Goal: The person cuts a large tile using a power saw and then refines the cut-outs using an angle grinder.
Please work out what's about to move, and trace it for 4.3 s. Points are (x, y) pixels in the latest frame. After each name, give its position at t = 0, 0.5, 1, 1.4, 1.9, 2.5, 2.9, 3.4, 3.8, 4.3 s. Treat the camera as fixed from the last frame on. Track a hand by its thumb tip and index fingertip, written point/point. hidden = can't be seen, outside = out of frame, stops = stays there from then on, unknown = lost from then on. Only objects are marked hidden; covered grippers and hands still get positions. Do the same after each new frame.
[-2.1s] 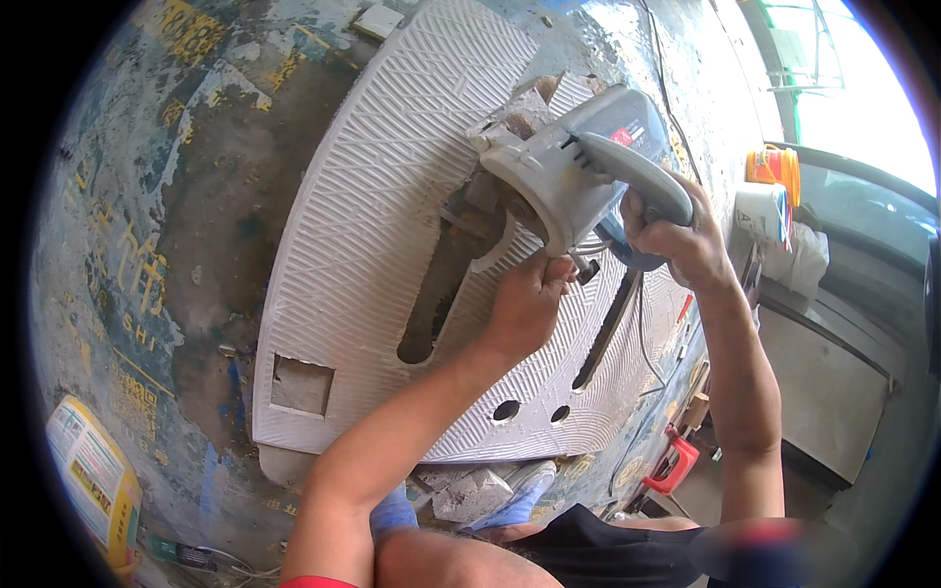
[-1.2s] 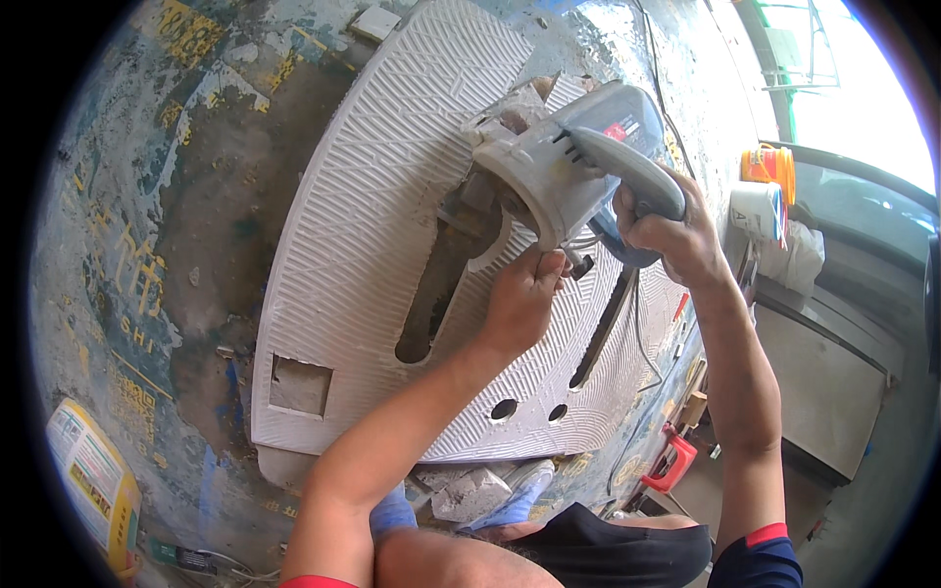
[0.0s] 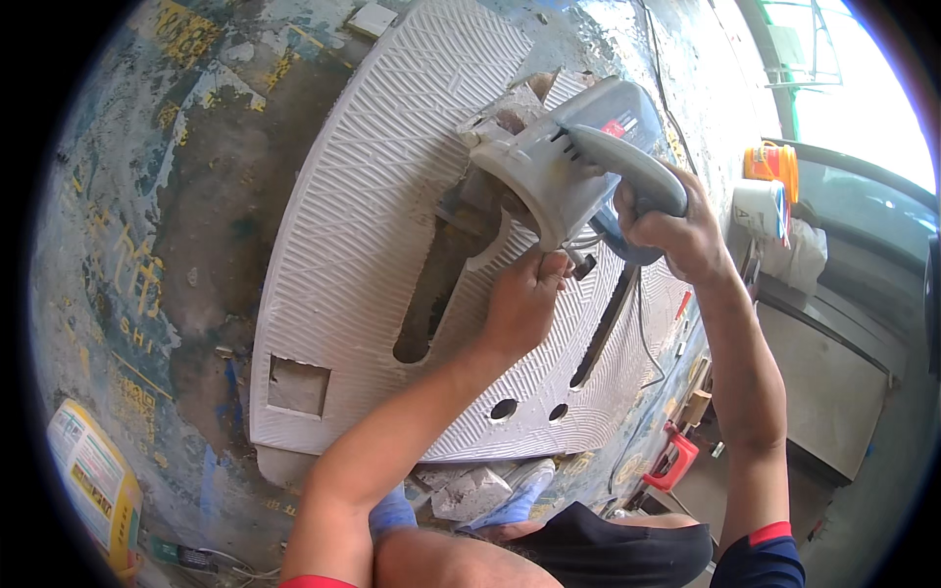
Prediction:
grey and blue handheld power saw: (578, 168) (572, 173) (572, 181) (580, 166) (574, 183) (567, 187) (575, 182) (583, 165) stops
left hand: (562, 254)/(564, 270) (560, 264)/(564, 278) (557, 271)/(562, 283) (561, 254)/(565, 269) (557, 270)/(563, 284) (553, 276)/(559, 288) (558, 271)/(561, 284) (565, 253)/(566, 266) (563, 266)/(564, 275) (564, 261)/(566, 270)
right hand: (641, 225)/(626, 202) (640, 230)/(623, 208) (638, 239)/(618, 213) (643, 226)/(628, 205) (639, 242)/(619, 218) (633, 249)/(612, 223) (638, 243)/(622, 220) (648, 228)/(631, 203) (642, 235)/(628, 214) (641, 231)/(625, 207)

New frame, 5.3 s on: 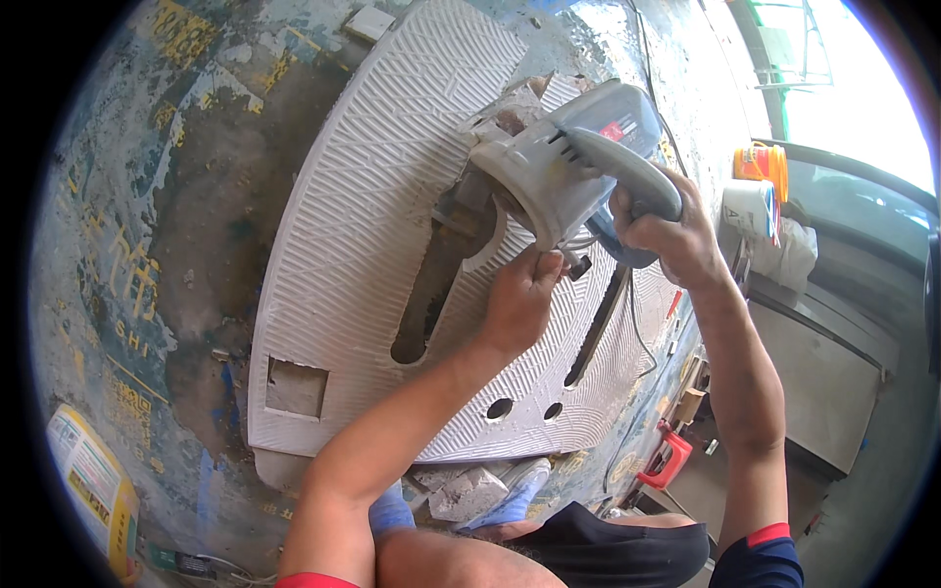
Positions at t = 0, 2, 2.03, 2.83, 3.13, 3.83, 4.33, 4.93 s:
grey and blue handheld power saw: (575, 169) (619, 407) (615, 406) (655, 412) stops
large grey tile with cut-outs: (443, 263) (443, 263) (443, 263) (451, 245) (453, 261) (516, 522) (592, 531) (655, 471)
left hand: (556, 256)/(563, 263) (456, 372)/(453, 325) (442, 370)/(435, 323) (214, 246)/(222, 254) (226, 246)/(237, 261) unknown
right hand: (636, 226)/(621, 206) (646, 420)/(640, 418) (641, 420)/(634, 416) (610, 363)/(594, 366) (613, 365)/(597, 370) (699, 489)/(678, 504) (743, 438)/(742, 441) (788, 314)/(791, 321)

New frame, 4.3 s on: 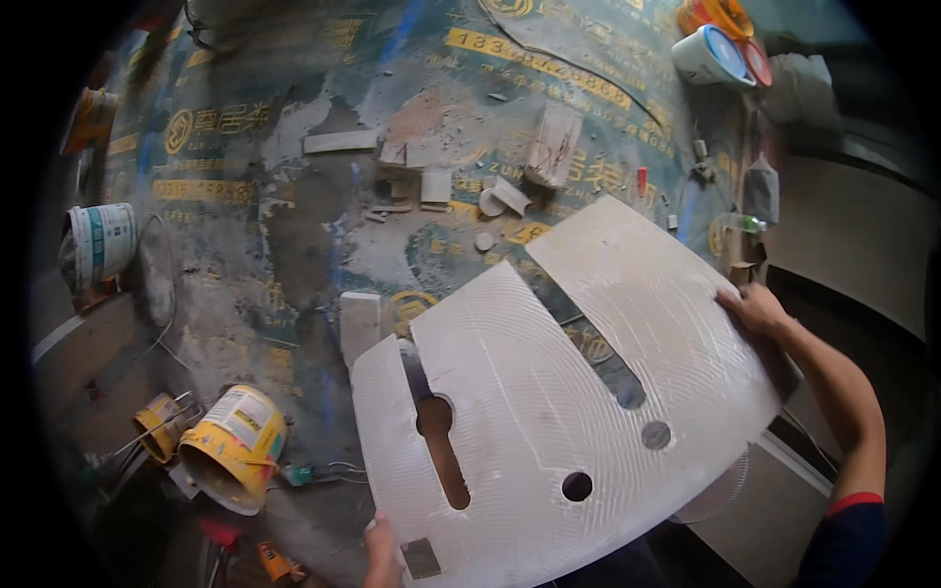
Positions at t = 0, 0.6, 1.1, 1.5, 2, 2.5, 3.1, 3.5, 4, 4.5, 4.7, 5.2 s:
large grey tile with cut-outs: (566, 390) (613, 332) (629, 330) (634, 329) (630, 315) (544, 272) (411, 239) (424, 242) (435, 244) (446, 250) (457, 249) (483, 271)
left hand: (378, 510)/(395, 512) (465, 493)/(487, 496) (508, 497)/(528, 501) (531, 502)/(546, 502) (516, 486)/(534, 488) (498, 491)/(464, 447) (254, 279)/(261, 276) (267, 246)/(276, 247) (264, 251)/(273, 252) (276, 276)/(283, 272) (291, 280)/(287, 284) (356, 425)/(351, 421)
right hand: (722, 295)/(743, 302) (702, 147)/(736, 154) (695, 122)/(732, 122) (694, 116)/(716, 108) (715, 36)/(723, 28) outside (563, 352)/(564, 356) (496, 387)/(499, 382) (490, 398)/(486, 390) (514, 395)/(510, 382) (529, 396)/(526, 384) (706, 303)/(692, 298)

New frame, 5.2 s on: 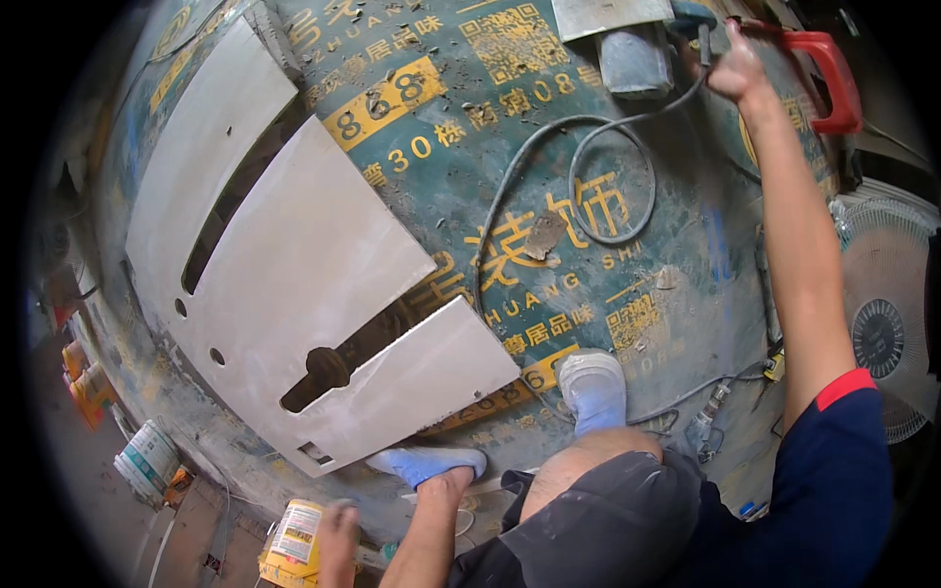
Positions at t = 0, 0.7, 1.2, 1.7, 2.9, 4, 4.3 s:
grey and blue handheld power saw: (635, 35) (588, 122) (667, 299) (581, 242) (359, 87) (369, 104) (374, 111)
large grey tile with cut-outs: (294, 265) (294, 265) (294, 265) (294, 265) (279, 277) stops
left hand: (352, 515)/(353, 509) (436, 492)/(433, 474) (538, 454)/(551, 412) (476, 429)/(473, 437) (401, 422)/(417, 409) stops
right hand: (711, 9)/(685, 19) (666, 56)/(633, 82) (747, 289)/(735, 287) (627, 288)/(582, 228) (365, 81)/(363, 83) (388, 102)/(389, 95) (396, 108)/(399, 103)

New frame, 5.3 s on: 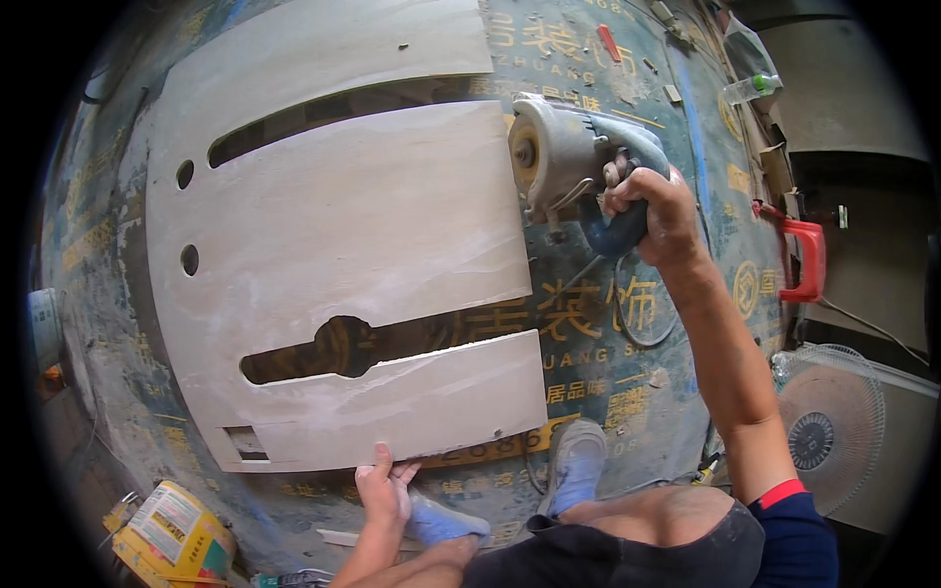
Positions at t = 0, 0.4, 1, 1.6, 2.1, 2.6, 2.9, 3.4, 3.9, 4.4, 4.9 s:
grey and blue handheld power saw: (579, 166) (575, 166) (577, 172) (582, 186) (582, 199) (586, 211) (586, 219) (591, 232) (591, 240) (595, 252) (595, 257)
large grey tile with cut-outs: (343, 223) (343, 226) (340, 229) (344, 232) (345, 235) (347, 235) (347, 235) (342, 238) (337, 242) (332, 244) (328, 247)
right hand: (622, 184)/(623, 177) (618, 184)/(620, 179) (622, 189)/(627, 188) (627, 206)/(630, 200) (629, 222)/(624, 204) (632, 234)/(636, 225) (632, 240)/(638, 236) (635, 255)/(637, 246) (640, 266)/(634, 249) (642, 276)/(636, 260) (642, 286)/(636, 264)

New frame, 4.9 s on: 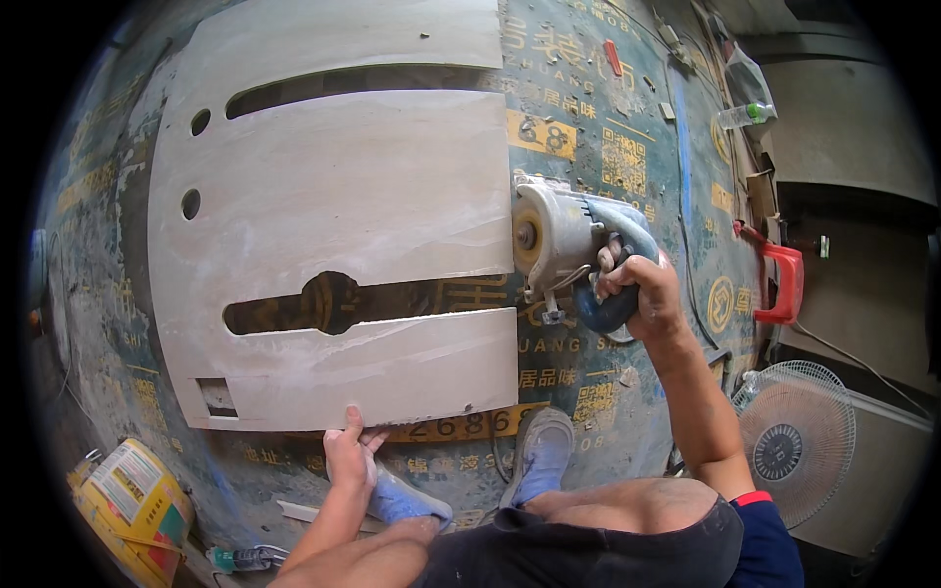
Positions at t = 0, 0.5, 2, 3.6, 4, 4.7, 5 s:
grey and blue handheld power saw: (578, 243) (578, 249) (581, 297) stops
right hand: (620, 273)/(616, 253) (624, 271)/(618, 262) (617, 326)/(610, 311) (615, 331)/(612, 316) stops

